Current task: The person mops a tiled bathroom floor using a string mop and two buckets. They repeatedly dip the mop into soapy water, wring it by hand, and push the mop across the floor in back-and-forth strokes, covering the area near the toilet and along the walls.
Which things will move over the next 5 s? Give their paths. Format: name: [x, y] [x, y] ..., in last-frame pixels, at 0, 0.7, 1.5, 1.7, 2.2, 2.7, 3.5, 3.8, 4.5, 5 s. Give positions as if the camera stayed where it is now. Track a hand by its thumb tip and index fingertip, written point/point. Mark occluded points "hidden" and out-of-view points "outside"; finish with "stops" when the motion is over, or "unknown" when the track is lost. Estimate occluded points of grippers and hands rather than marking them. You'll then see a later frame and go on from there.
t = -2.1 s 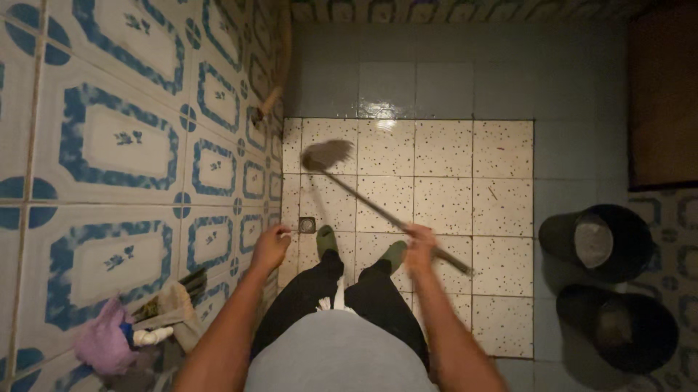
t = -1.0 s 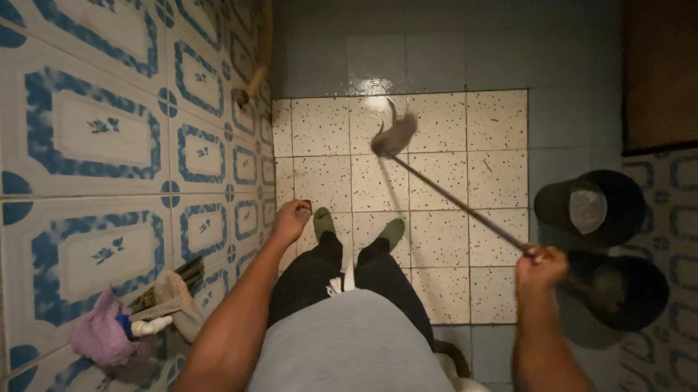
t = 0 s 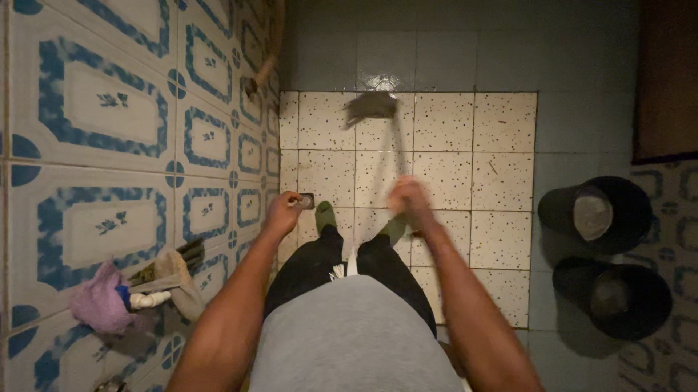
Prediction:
string mop with long metal handle: [399, 152] [383, 179] [413, 150] [470, 178] [357, 168] [337, 179] [469, 219] [358, 179] [420, 163] [422, 188]
left hand: [299, 204]/[298, 198] [284, 219]/[283, 213] [309, 201]/[309, 195] [310, 198]/[311, 192] [281, 214]/[279, 207] [285, 211]/[284, 205] [303, 198]/[303, 192] [278, 214]/[278, 207] [302, 199]/[302, 193] [279, 207]/[279, 200]
right hand: [393, 204]/[397, 201] [434, 199]/[432, 198] [426, 189]/[433, 204] [524, 215]/[525, 224] [394, 188]/[394, 190] [352, 238]/[360, 238] [556, 263]/[553, 270] [406, 198]/[401, 198] [440, 205]/[440, 211] [486, 220]/[488, 223]

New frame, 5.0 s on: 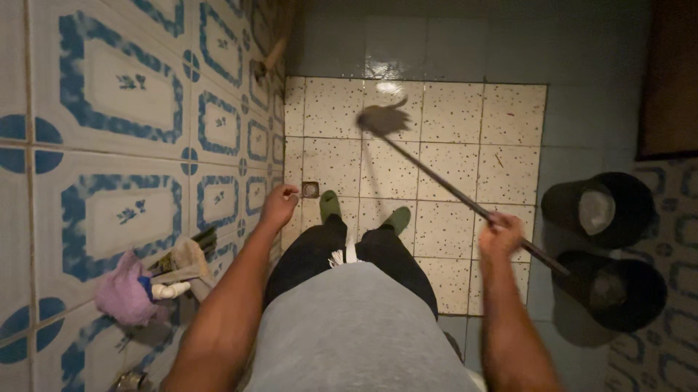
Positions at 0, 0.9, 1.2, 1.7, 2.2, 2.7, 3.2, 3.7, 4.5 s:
string mop with long metal handle: [442, 182] [453, 149] [484, 177] [356, 125] [394, 144] [471, 194] [323, 131] [420, 140] [341, 162]
left hand: [295, 197]/[295, 190] [327, 185]/[327, 180] [310, 190]/[309, 184] [284, 207]/[283, 201] [329, 180]/[328, 174] [308, 160]/[307, 155] [306, 198]/[305, 188] [329, 192]/[326, 186] [300, 204]/[299, 197]
right hand: [506, 216]/[508, 220] [467, 200]/[471, 201] [554, 222]/[555, 233] [393, 135]/[393, 143] [402, 200]/[413, 208] [551, 240]/[550, 246] [361, 175]/[366, 179] [445, 198]/[443, 202] [373, 179]/[377, 186]

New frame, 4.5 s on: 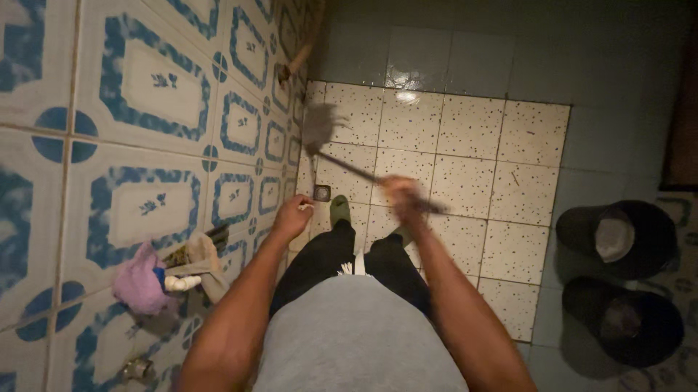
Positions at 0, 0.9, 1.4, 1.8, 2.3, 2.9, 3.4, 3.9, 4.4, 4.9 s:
string mop with long metal handle: [354, 171] [495, 211] [392, 146] [366, 145] [473, 196] [382, 154] [300, 131] [401, 128] [389, 171] [299, 142]
left hand: [311, 208]/[310, 201] [341, 196]/[339, 189] [314, 202]/[312, 194] [315, 207]/[313, 200] [418, 225]/[435, 207] [404, 200]/[400, 198] [264, 149]/[272, 158] [378, 139]/[384, 146] [403, 214]/[394, 216] [264, 160]/[266, 165]
right hand: [385, 190]/[388, 197] [570, 264]/[572, 274] [431, 174]/[430, 173] [367, 210]/[374, 216] [511, 242]/[511, 247] [409, 223]/[418, 204] [468, 229]/[467, 225] [480, 276]/[477, 278] [474, 279]/[472, 285] [463, 254]/[462, 256]

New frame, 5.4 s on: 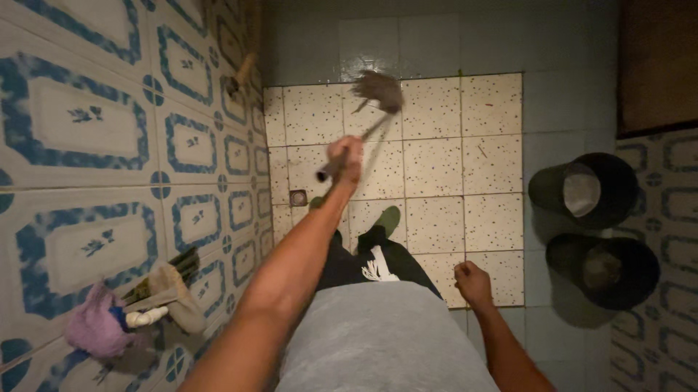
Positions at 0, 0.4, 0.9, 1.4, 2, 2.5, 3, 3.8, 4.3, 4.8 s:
string mop with long metal handle: [369, 133] [355, 173] [249, 139] [380, 140] [296, 173] [302, 160] [373, 158] [292, 138] [384, 165] [269, 147]
left hand: [356, 140]/[358, 152] [367, 217]/[355, 220] [209, 156]/[212, 165] [379, 161]/[375, 171] [326, 199]/[324, 210] [285, 165]/[289, 169] [393, 208]/[383, 209] [271, 145]/[274, 152] [400, 209]/[390, 209] [287, 178]/[287, 180]
right hand: [454, 266]/[454, 268] [437, 218]/[439, 217] [425, 220]/[425, 224] [450, 264]/[448, 266] [445, 238]/[444, 241] [448, 244]/[448, 247] [444, 255]/[444, 258] [450, 237]/[450, 239] [451, 267]/[450, 272] [436, 235]/[436, 236]

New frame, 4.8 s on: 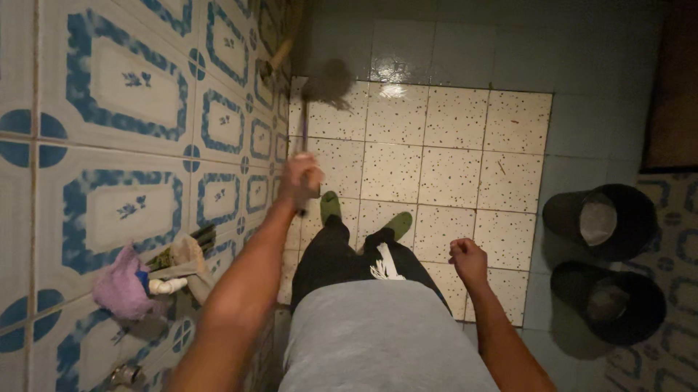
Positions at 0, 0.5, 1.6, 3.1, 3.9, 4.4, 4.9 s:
string mop with long metal handle: [304, 136] [333, 133] [300, 155] [292, 155] [420, 180] [354, 137] [264, 152]
left hand: [318, 170]/[317, 171] [314, 141]/[319, 146] [317, 195]/[308, 201] [297, 170]/[302, 181] [431, 231]/[421, 225] [368, 181]/[360, 181] [221, 166]/[227, 180]
right hand: [453, 245]/[453, 246] [467, 263]/[465, 267] [456, 249]/[456, 251] [457, 251]/[457, 254] [457, 270]/[456, 274] [459, 257]/[458, 259] [457, 236]/[458, 237]

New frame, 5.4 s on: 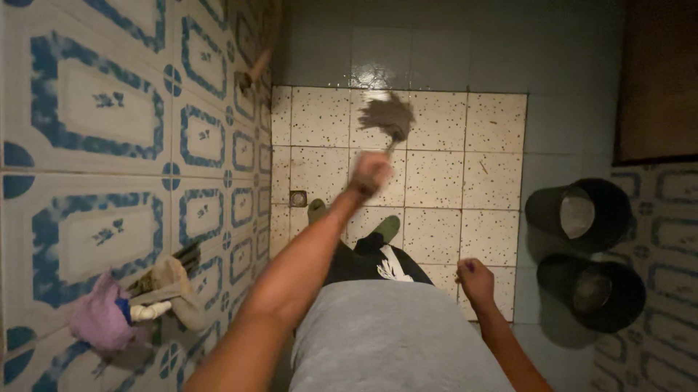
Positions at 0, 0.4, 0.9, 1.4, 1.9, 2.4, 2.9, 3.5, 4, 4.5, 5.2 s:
string mop with long metal handle: [389, 147] [368, 164] [262, 150] [352, 140] [383, 186] [285, 171] [396, 155] [469, 186] [499, 261] [565, 303] [608, 257]
left hand: [387, 168]/[385, 169] [383, 219]/[376, 215] [255, 177]/[260, 179] [337, 146]/[338, 158] [394, 239]/[387, 234] [261, 194]/[268, 200] [394, 163]/[391, 175] [473, 222]/[468, 215] [483, 258]/[480, 250] [560, 331]/[560, 320] [599, 298]/[596, 291]
right hand: [458, 261]/[459, 264] [462, 265]/[462, 268] [444, 243]/[443, 243] [472, 281]/[471, 282] [461, 262]/[460, 265] [473, 257]/[472, 260] [480, 254]/[475, 248] [510, 233]/[511, 234] [518, 295]/[515, 297] [569, 345]/[567, 345] [611, 301]/[604, 305]

